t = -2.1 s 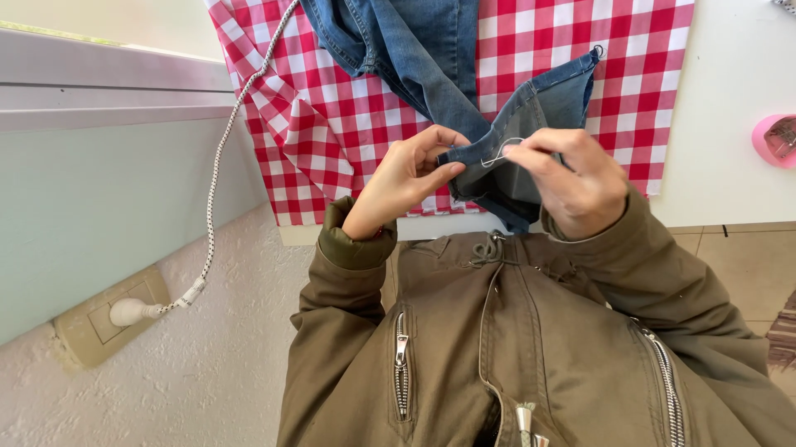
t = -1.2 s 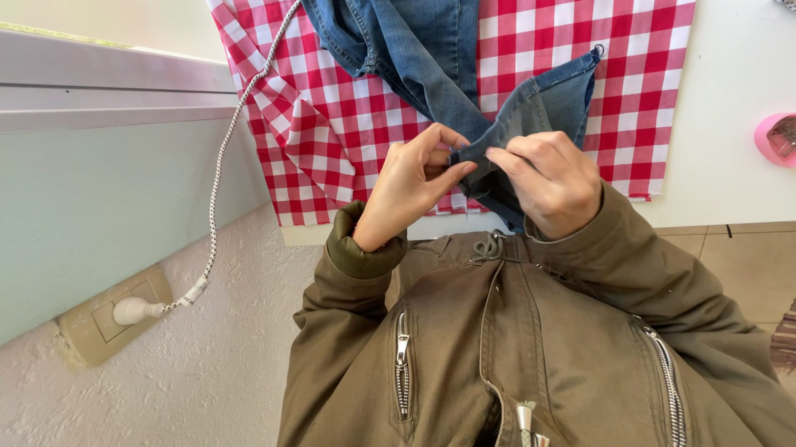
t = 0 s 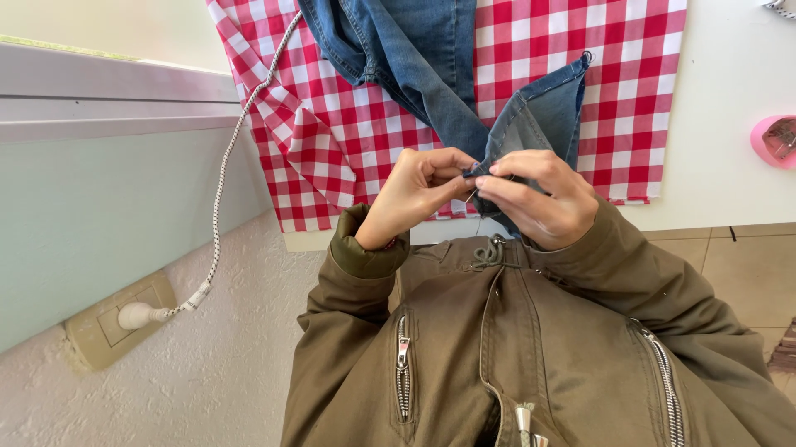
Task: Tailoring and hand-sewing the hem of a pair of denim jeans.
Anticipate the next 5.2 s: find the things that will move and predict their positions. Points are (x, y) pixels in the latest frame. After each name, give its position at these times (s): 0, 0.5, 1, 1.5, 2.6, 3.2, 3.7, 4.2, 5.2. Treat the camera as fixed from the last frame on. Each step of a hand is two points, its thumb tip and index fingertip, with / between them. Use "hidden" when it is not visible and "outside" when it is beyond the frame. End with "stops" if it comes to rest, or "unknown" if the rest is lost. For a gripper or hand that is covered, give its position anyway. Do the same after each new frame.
blue denim jeans: (451, 99) (450, 100) (451, 101) (452, 100) (456, 104) (455, 103) (456, 101) (450, 101) (451, 80)
sewing needle with white thread: (473, 194) (446, 239) (485, 169) (482, 164) (487, 165) (473, 174) (428, 243) hidden hidden
left hand: (475, 181)/(482, 174) (464, 168)/(468, 163) (461, 167)/(457, 166) (468, 167)/(456, 168) (467, 170)/(477, 159) (470, 169)/(478, 157) (456, 163)/(460, 157) (411, 157)/(416, 151) (395, 112)/(405, 128)
right hand: (488, 185)/(488, 173) (454, 235)/(444, 249) (516, 167)/(500, 158) (510, 176)/(495, 156) (516, 152)/(507, 145) (506, 162)/(498, 152) (441, 235)/(431, 230) (534, 56)/(543, 40) (724, 140)/(724, 147)

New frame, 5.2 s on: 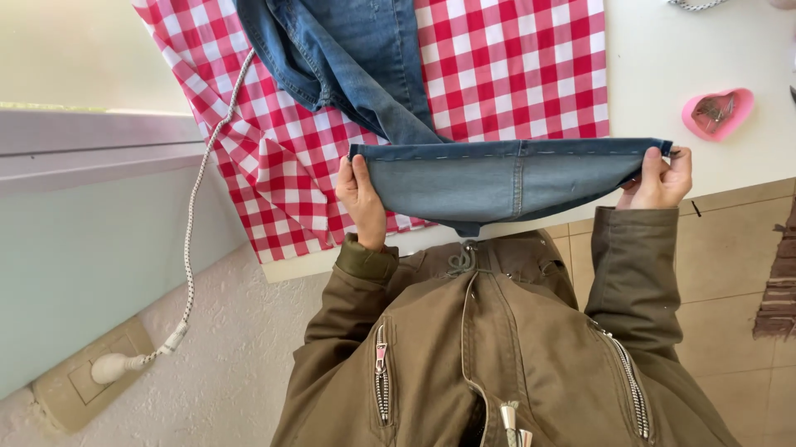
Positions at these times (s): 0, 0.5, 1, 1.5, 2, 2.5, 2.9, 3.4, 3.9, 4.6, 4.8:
blue denim jeans: (404, 124) (384, 107) (374, 95) (375, 98) (380, 100) (380, 96) (355, 94) (371, 98) stops
left hand: (356, 158)/(367, 171) (419, 107)/(411, 110) (428, 111)/(432, 112) (452, 123)/(441, 108) (466, 127)/(444, 102) (467, 128)/(448, 111) (425, 115)/(420, 114) (452, 132)/(445, 114) (513, 154)/(504, 138) stops
right hand: (651, 151)/(653, 157) (612, 127)/(621, 111) (437, 100)/(436, 95) (487, 89)/(484, 88) (473, 118)/(472, 115) (485, 109)/(482, 109) (693, 151)/(688, 153) (601, 129)/(598, 121) (524, 139)/(526, 134) (514, 143)/(521, 138) (549, 113)/(552, 113)

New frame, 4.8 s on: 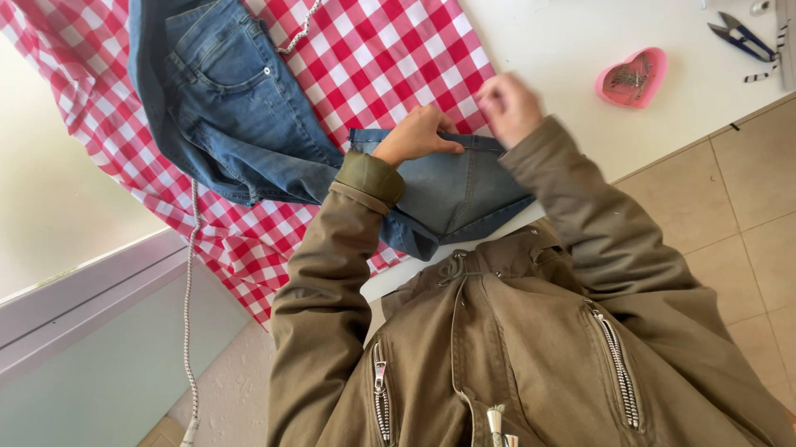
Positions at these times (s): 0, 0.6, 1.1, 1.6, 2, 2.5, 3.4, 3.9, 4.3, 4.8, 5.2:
blue denim jeans: (305, 155) (299, 152) (306, 151) (303, 154) (296, 151) (296, 150) (316, 142) (307, 156) (301, 151) (317, 150) (339, 154)
left hand: (459, 151)/(452, 137) (462, 160)/(481, 148) (464, 153)/(484, 134) (469, 159)/(475, 149) (484, 160)/(483, 155) (480, 161)/(478, 157) (519, 184)/(511, 164) (517, 177)/(510, 163) (455, 164)/(456, 148) (409, 152)/(395, 147) (332, 146)/(326, 135)
right hand: (482, 97)/(485, 96) (602, 103)/(606, 104) (478, 160)/(480, 149) (596, 82)/(608, 79) (511, 175)/(496, 166) (492, 184)/(480, 177) (535, 174)/(539, 165) (574, 94)/(585, 94) (588, 100)/(591, 89) (546, 159)/(547, 153) (554, 143)/(556, 137)

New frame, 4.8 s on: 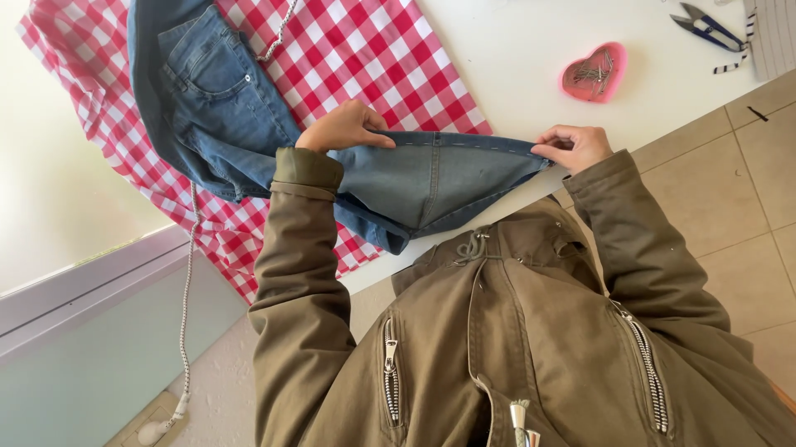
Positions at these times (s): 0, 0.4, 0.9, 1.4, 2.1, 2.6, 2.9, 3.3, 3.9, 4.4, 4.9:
blue denim jeans: (292, 143) (304, 145) (280, 161) (338, 199) (331, 214) (331, 214) (331, 214) (343, 207) (353, 204) (363, 201) (372, 193)
left hand: (392, 146)/(381, 141) (312, 140)/(308, 129) (248, 246)/(252, 246) (383, 254)/(388, 246) (393, 249)/(357, 239) (356, 256)/(341, 250) (366, 245)/(357, 250) (361, 253)/(360, 255) (364, 254)/(365, 245) stops
right hand: (534, 152)/(537, 146) (533, 135)/(535, 129) (568, 10)/(581, 25) (533, 142)/(513, 134) (490, 182)/(489, 129) (528, 154)/(528, 114) (537, 157)/(524, 129) (543, 156)/(526, 127) (374, 258)/(368, 252) (377, 252)/(372, 251) (383, 259)/(378, 248)

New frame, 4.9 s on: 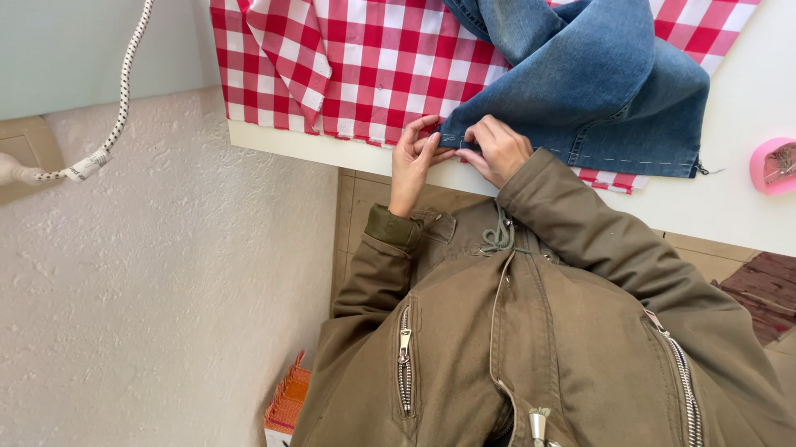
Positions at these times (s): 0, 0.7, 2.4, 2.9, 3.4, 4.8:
blue denim jeans: (578, 84) (576, 83) (562, 79) (562, 79) (565, 80) (585, 93)
left hand: (436, 136)/(437, 117) (431, 133)/(435, 116) (442, 133)/(438, 111) (438, 130)/(431, 107) (437, 125)/(430, 105) (410, 124)/(398, 104)
right hand: (461, 154)/(472, 139) (549, 157)/(557, 158) outside outside (659, 177)/(708, 161) (684, 175)/(689, 167)

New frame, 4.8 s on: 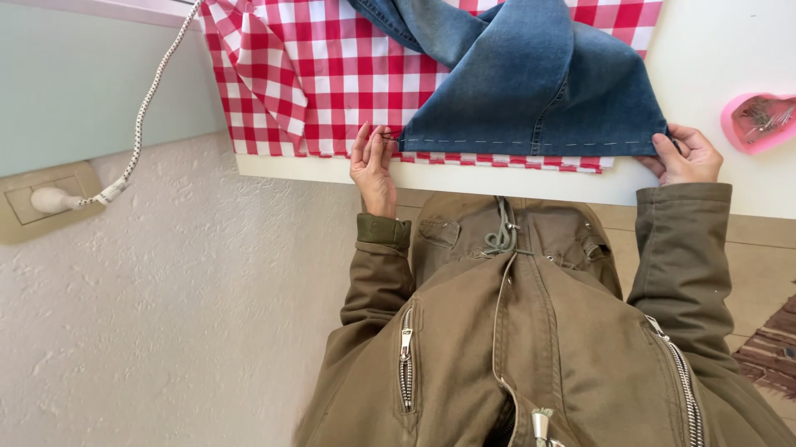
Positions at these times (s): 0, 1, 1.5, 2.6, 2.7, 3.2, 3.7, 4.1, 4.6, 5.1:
blue denim jeans: (522, 77) (506, 84) stops
dark blue thread snips: hidden hidden (414, 195) (370, 182) (367, 181) (369, 177) (502, 194) (748, 199) outside outside
left hand: (375, 139)/(363, 123) (358, 144)/(355, 139) (364, 159)/(358, 156) (357, 152)/(355, 146) (358, 154)/(355, 148) (353, 154)/(350, 147) (309, 207)/(309, 205) (368, 200)/(355, 199) (352, 248)/(343, 242) (396, 150)/(376, 131)

